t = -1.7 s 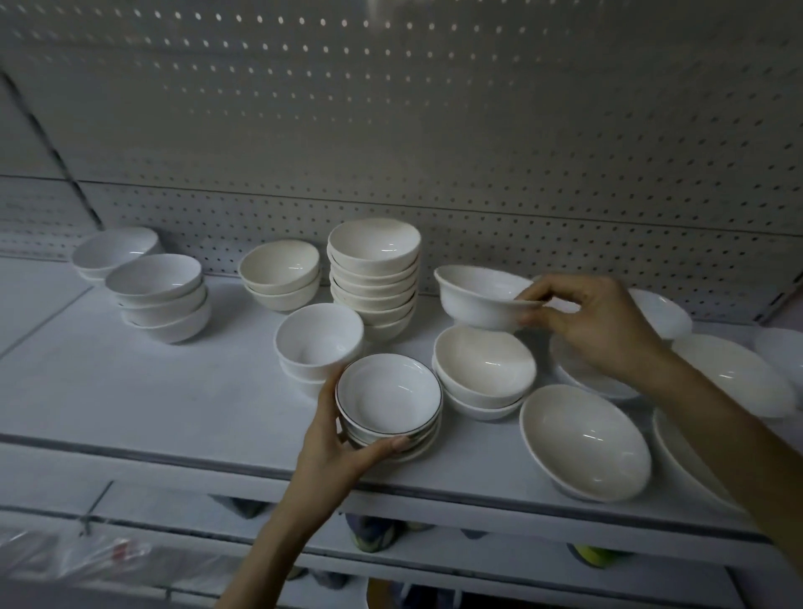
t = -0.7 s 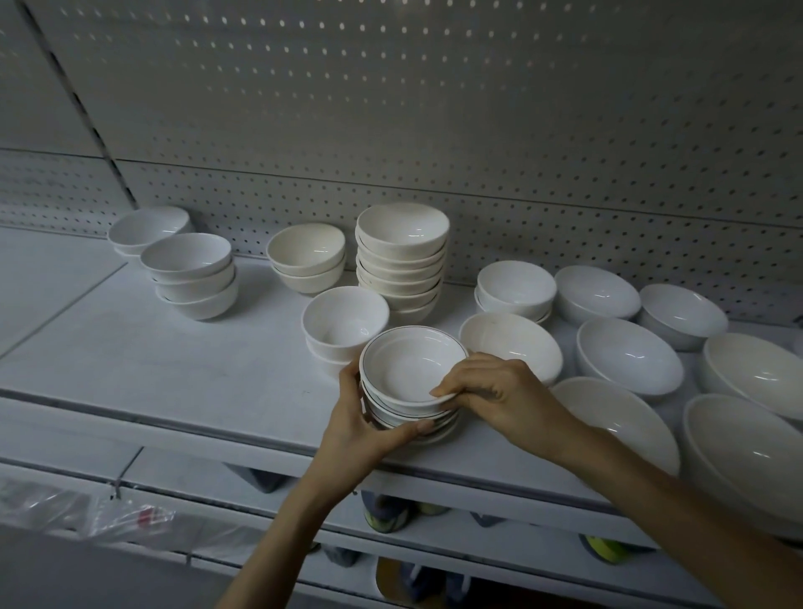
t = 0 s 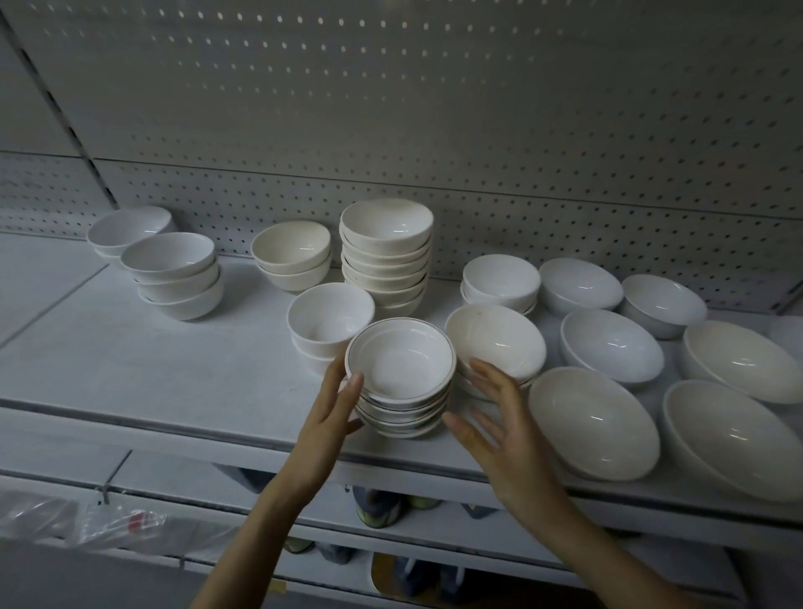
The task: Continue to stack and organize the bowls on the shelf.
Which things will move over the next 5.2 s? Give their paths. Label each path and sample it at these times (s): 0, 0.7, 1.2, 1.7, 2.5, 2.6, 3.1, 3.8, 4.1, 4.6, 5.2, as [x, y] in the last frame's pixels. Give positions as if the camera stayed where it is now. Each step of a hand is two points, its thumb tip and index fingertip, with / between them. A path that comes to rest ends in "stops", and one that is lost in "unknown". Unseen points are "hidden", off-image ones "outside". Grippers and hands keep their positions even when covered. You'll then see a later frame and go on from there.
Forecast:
shallow white rimmed bowl: [400, 362] [402, 371] [401, 369] [371, 381] [206, 350] [206, 335] [217, 314] [207, 313] stops
stack of shallow white bowls: [401, 399] [406, 410] [403, 409] [366, 422] [208, 387] [207, 372] [224, 348] [214, 350] stops
cream bowl: [496, 343] [496, 343] [496, 343] [496, 343] [496, 343] [496, 343] [496, 343] [496, 343] [496, 343] [496, 343] [471, 341]
left hand: [361, 373]/[358, 332] [355, 368]/[360, 347] [352, 379]/[360, 344] [311, 384]/[331, 347] [148, 341]/[157, 326] [137, 329]/[161, 310] [162, 313]/[170, 294] [436, 367]/[423, 321] [476, 348]/[464, 321] [447, 355]/[459, 318] [465, 378]/[447, 308]
right hand: [445, 425]/[466, 362] [412, 422]/[445, 353] [411, 406]/[431, 342] [343, 459]/[398, 370] [166, 406]/[226, 328] [173, 390]/[221, 316] [196, 379]/[234, 309] [476, 379]/[465, 365] [524, 383]/[528, 368] [539, 367]/[541, 344] [476, 372]/[505, 320]

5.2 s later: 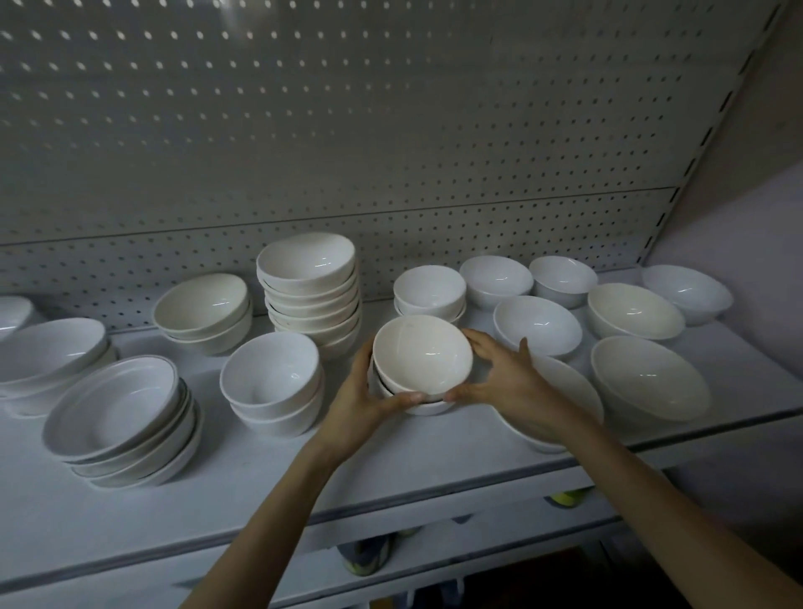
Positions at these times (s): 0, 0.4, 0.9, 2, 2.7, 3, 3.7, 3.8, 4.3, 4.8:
cream bowl: [423, 358] [427, 331] [333, 228] [302, 250] stops
white footed bowl: [537, 328] [537, 328] [537, 328] [537, 328] [537, 328] [537, 328] [534, 328] [534, 328] [544, 324] [507, 293]
left hand: [429, 397]/[391, 331] [426, 354]/[388, 306] [333, 235]/[298, 202] [292, 269]/[286, 241] [390, 384]/[368, 348] [417, 395]/[388, 355] [444, 415]/[396, 345] stops
right hand: [436, 386]/[448, 329] [457, 336]/[456, 304] [359, 241]/[364, 204] [311, 270]/[327, 232] [413, 415]/[416, 410] [441, 369]/[439, 362] [560, 364]/[555, 369] [562, 363]/[561, 368] [572, 341]/[564, 340] [533, 314]/[527, 293]

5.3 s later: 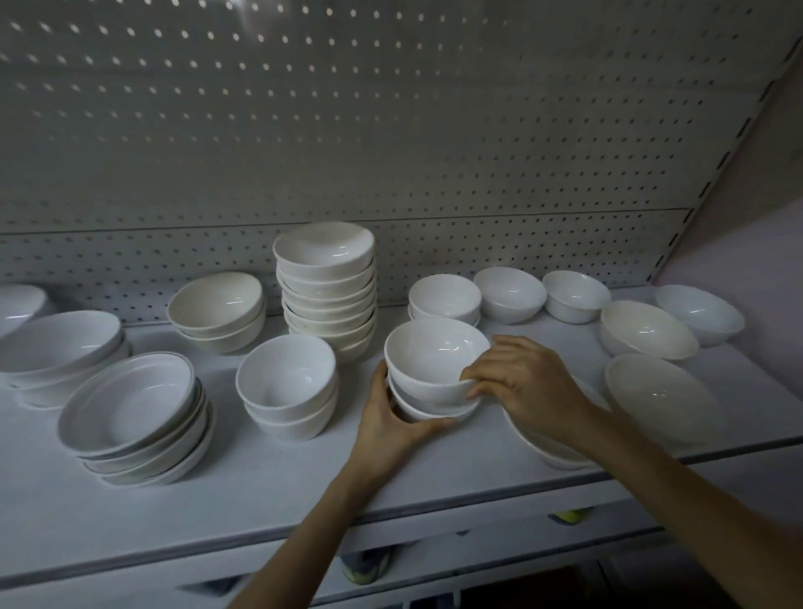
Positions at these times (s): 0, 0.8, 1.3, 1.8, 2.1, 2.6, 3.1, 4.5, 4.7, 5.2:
deep straight-sided white bowl: [444, 298] [444, 298] [444, 298] [442, 297] [444, 300] [470, 266] [533, 317] [306, 358] [285, 349] [282, 356]
left hand: [457, 421]/[399, 351] [456, 420]/[405, 349] [457, 422]/[408, 348] [460, 417]/[406, 346] [460, 416]/[407, 345] [462, 423]/[408, 347] [471, 448]/[412, 363] [308, 410]/[268, 328] [290, 394]/[244, 322] [287, 392]/[249, 331]
right hand: [468, 381]/[464, 378] [470, 397]/[463, 399] [481, 321]/[472, 305] [464, 320]/[457, 321] [462, 313]/[457, 309] [495, 265]/[492, 256] [557, 315]/[561, 308] [302, 403]/[328, 311] [286, 391]/[302, 306] [285, 393]/[293, 318]

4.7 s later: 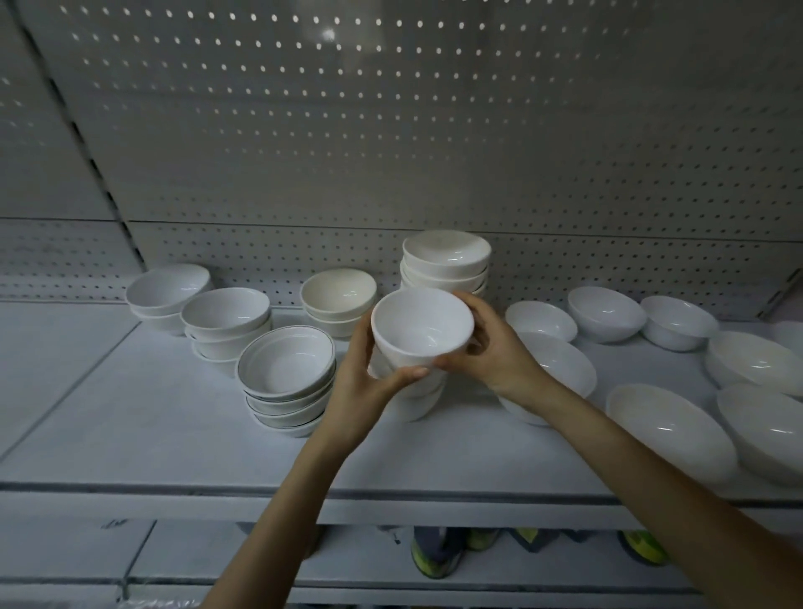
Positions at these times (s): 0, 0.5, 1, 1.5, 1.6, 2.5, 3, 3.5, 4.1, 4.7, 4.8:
deep straight-sided white bowl: [422, 330] [408, 340] [409, 341] [409, 340] stops
small white lipped bowl: [541, 323] [541, 323] [541, 323] [541, 323] [541, 323] [541, 323] [546, 317] [563, 313] [577, 300] [480, 347] [457, 346]
left hand: [430, 367]/[392, 303] [417, 369]/[383, 315] [415, 361]/[386, 315] [410, 359]/[375, 317] [409, 365]/[363, 322] [571, 416]/[512, 346] [571, 414]/[513, 344] [575, 415]/[513, 347] [561, 392]/[500, 351] [494, 367]/[452, 315] [475, 363]/[434, 309]
right hand: [427, 363]/[441, 295] [416, 368]/[422, 307] [417, 365]/[427, 313] [423, 356]/[428, 312] [445, 348]/[448, 316] [593, 352]/[577, 335] [560, 343]/[555, 352] [575, 325]/[572, 329] [595, 315]/[598, 305] [517, 364]/[497, 356] [494, 357]/[470, 346]

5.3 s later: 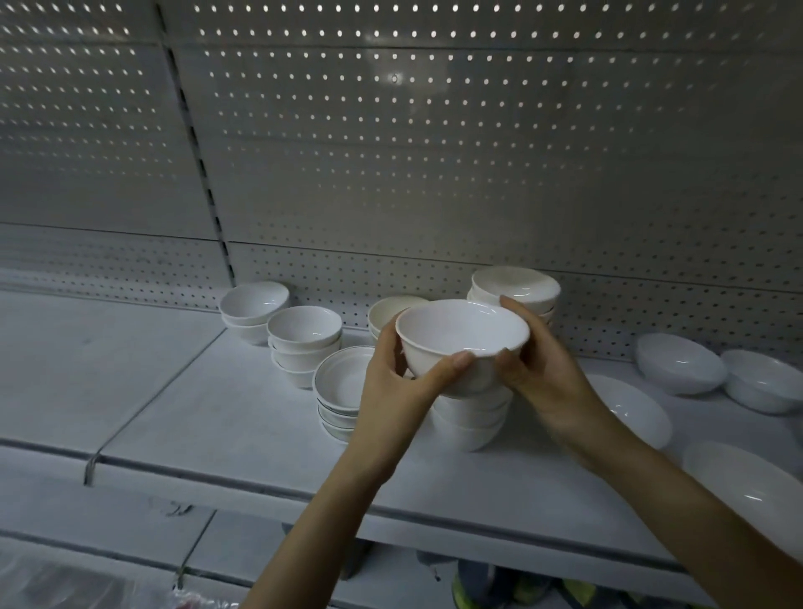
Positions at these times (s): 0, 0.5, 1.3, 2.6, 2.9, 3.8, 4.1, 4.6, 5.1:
small white lipped bowl: [462, 344] [421, 330] [298, 305] [300, 320] stops
round white bowl: [253, 303] [253, 303] [253, 303] [253, 303] [253, 303] [256, 303] [255, 303] [256, 305] [233, 276]
left hand: [470, 359]/[434, 314] [433, 347]/[384, 299] [287, 316]/[287, 284] [270, 330]/[269, 296] [245, 319]/[214, 293] [259, 315]/[232, 286] [261, 316]/[231, 283] [258, 312]/[228, 281] [224, 267]/[215, 263]
right hand: [499, 365]/[484, 302] [443, 339]/[431, 299] [292, 321]/[317, 289] [290, 329]/[310, 304] [277, 325]/[303, 295] [284, 327]/[302, 299] [283, 327]/[303, 298] [286, 328]/[304, 302] [307, 299]/[341, 281]

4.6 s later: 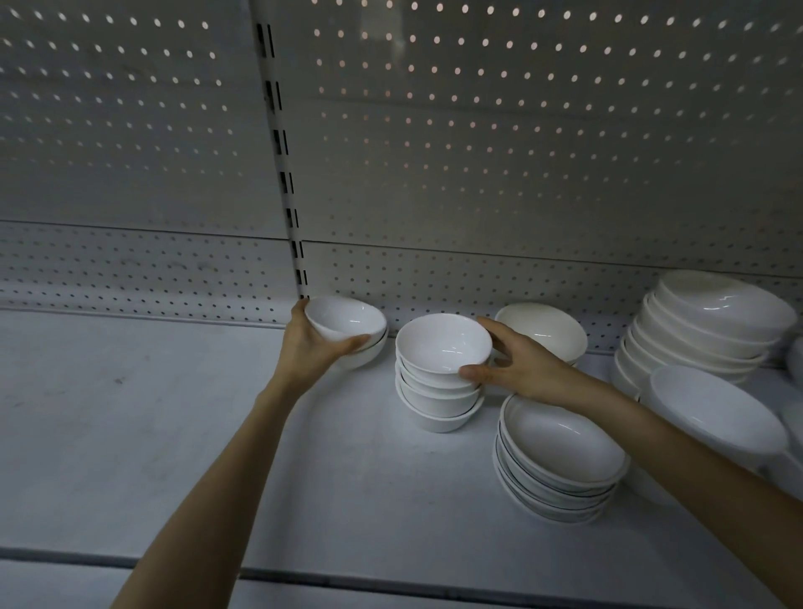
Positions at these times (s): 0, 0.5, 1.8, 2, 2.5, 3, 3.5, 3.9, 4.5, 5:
round white bowl: [345, 321] [325, 289] [746, 337] [787, 362] outside outside outside outside outside outside
left hand: [364, 335]/[310, 293] [339, 284]/[300, 273] [721, 393]/[665, 292] [767, 416]/[697, 317] [801, 415]/[757, 328] outside outside outside outside [544, 450]/[475, 383]
right hand: [458, 372]/[453, 327] [476, 328]/[480, 294] [734, 400]/[750, 314] [779, 414]/outside outside outside outside outside outside outside/[752, 368]

